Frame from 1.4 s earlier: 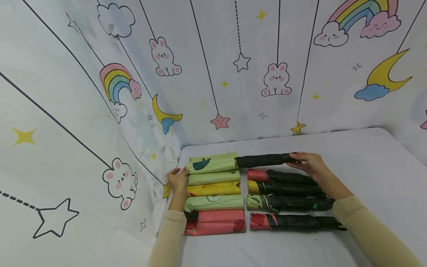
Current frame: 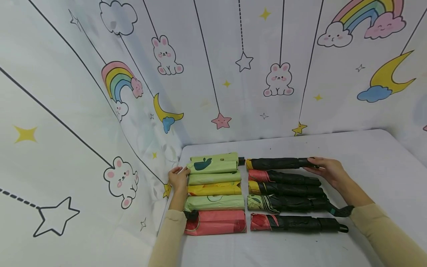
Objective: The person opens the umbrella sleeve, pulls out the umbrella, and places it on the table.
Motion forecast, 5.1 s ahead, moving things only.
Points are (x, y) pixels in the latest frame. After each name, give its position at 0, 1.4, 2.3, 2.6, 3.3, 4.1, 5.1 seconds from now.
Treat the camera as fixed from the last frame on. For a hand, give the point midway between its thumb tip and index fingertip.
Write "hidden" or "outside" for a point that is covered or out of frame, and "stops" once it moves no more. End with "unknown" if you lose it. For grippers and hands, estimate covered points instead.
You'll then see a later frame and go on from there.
left hand: (185, 169) (183, 165) (186, 161) (187, 161) stops
right hand: (311, 161) (309, 157) (266, 156) (255, 157) (245, 158) (242, 160) (239, 153)

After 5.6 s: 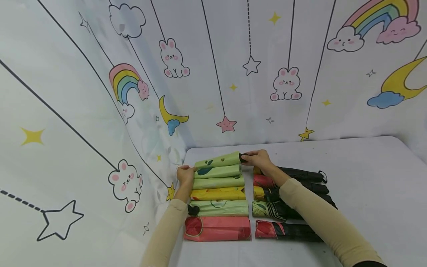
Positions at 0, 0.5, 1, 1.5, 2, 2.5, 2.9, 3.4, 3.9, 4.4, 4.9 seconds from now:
black folded umbrella with yellow tip: (243, 157) (243, 157) (245, 157) (247, 156) (249, 155) (252, 156) (254, 155) (256, 155) (258, 155) (260, 154) (262, 154)
right hand: (245, 155) (246, 155) (250, 153) (256, 151) (261, 151) (266, 150) (271, 151) (274, 150) (279, 150) (283, 150) (288, 150)

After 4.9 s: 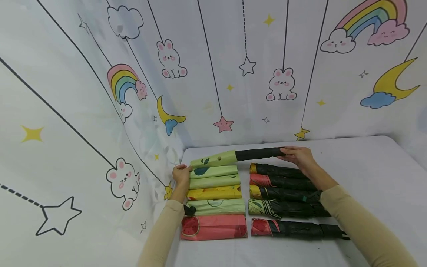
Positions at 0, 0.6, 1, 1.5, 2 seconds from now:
black folded umbrella with yellow tip: (258, 154) (263, 153) (266, 154) (274, 154) (277, 159)
right hand: (284, 149) (291, 149) (296, 149) (304, 150) (306, 156)

